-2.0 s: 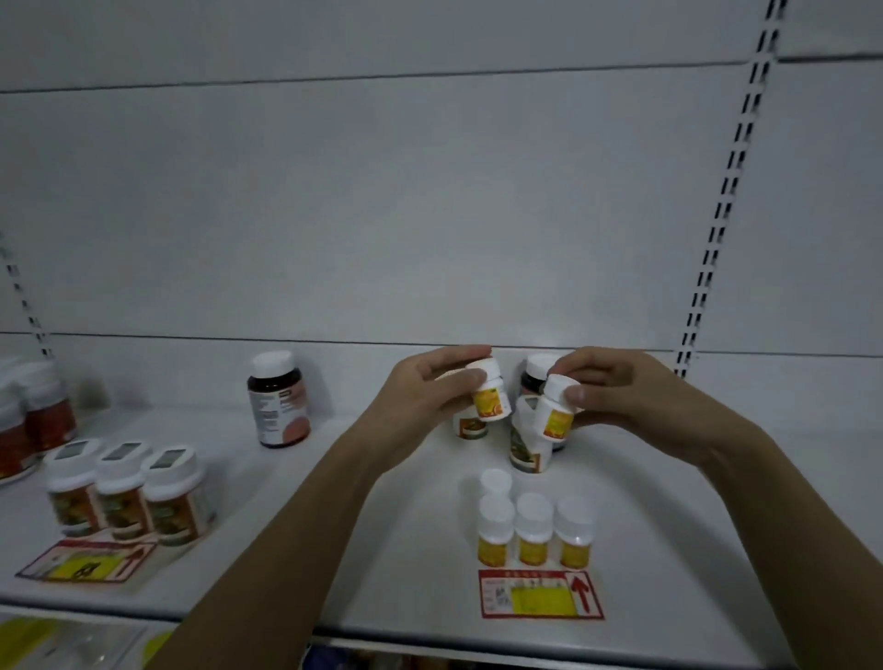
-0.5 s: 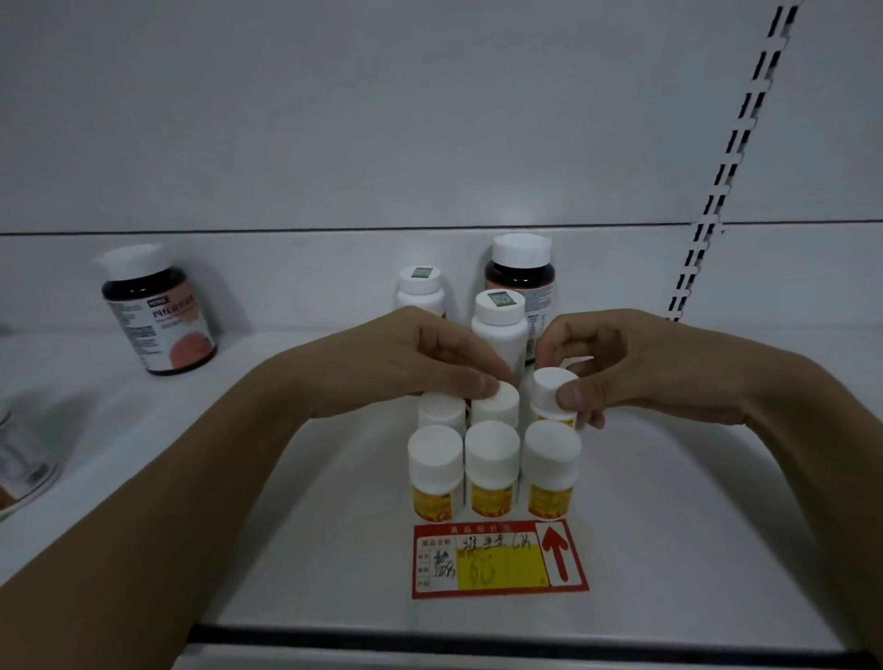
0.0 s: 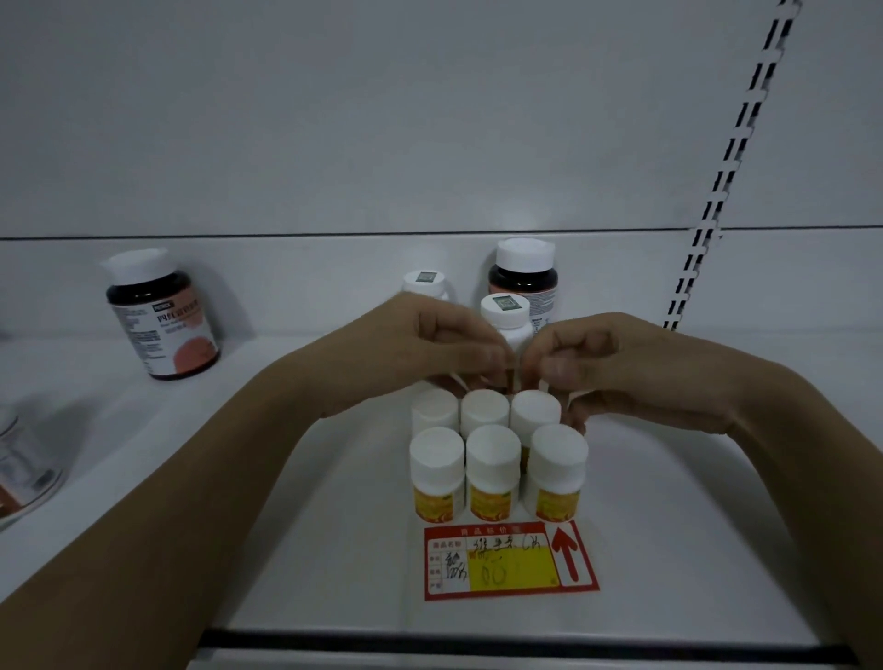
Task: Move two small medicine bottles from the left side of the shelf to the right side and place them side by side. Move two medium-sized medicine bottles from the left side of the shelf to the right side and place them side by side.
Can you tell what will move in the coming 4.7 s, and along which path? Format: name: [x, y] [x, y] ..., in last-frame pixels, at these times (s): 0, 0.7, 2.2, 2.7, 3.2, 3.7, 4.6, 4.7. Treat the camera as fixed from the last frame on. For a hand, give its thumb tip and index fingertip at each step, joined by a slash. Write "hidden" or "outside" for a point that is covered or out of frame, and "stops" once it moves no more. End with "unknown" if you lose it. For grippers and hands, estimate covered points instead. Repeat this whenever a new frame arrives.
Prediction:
medium white bottle with orange-green label: [425, 287] [420, 314] [429, 293] outside outside outside outside [5, 361]
medium white bottle with orange-green label: [506, 325] [497, 344] [539, 287] outside hidden outside outside outside
left hand: [491, 356]/[511, 356] [429, 307]/[420, 274] [433, 267]/[432, 241] outside unknown
right hand: [539, 381]/[523, 386] [515, 326]/[505, 297] [565, 244]/[546, 219] outside unknown

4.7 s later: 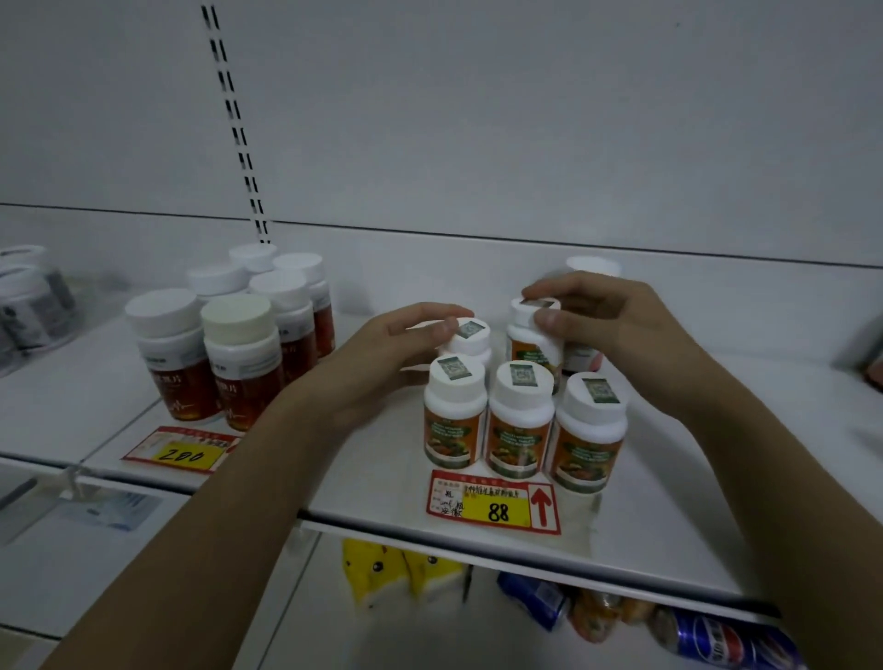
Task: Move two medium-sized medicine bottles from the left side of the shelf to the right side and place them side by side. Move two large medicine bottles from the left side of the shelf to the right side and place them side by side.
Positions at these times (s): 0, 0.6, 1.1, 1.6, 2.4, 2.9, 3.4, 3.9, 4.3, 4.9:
medium white bottle with orange-green label: [468, 344] [472, 347] [475, 340] [486, 337] [501, 334] [484, 345] [484, 345] hidden hidden hidden
large dark bottle with pink label: [586, 321] [586, 321] [586, 321] [586, 321] [586, 321] [586, 321] [587, 319] [741, 276] [849, 282] [821, 248]
left hand: [456, 326]/[475, 320] [454, 336]/[476, 331] [449, 325]/[475, 337] [458, 322]/[481, 338] [459, 333]/[482, 327] [457, 260]/[473, 251] [631, 293]/[587, 250] [789, 232]/[733, 200] outside/[846, 209] [881, 167]/[809, 158]
right hand: [541, 315]/[526, 296] [537, 339]/[520, 326] [561, 296]/[533, 310] [633, 336]/[591, 349] [513, 336]/[509, 324] [631, 262]/[618, 270] [836, 232]/[817, 247] outside outside outside

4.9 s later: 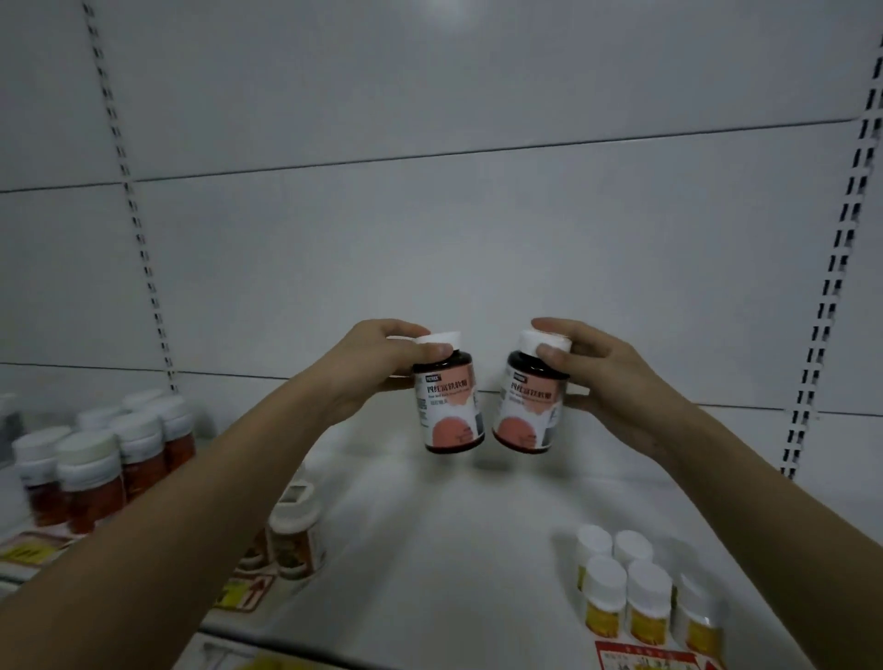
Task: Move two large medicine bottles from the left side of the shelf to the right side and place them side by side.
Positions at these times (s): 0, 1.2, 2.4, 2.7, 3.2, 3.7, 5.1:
large dark bottle with pink label: [447, 394] outside outside outside outside outside outside
large dark bottle with pink label: [531, 392] outside outside outside outside outside outside
left hand: [446, 349]/[437, 339] outside outside outside outside outside outside
right hand: [538, 352]/[530, 325] outside outside outside outside outside outside

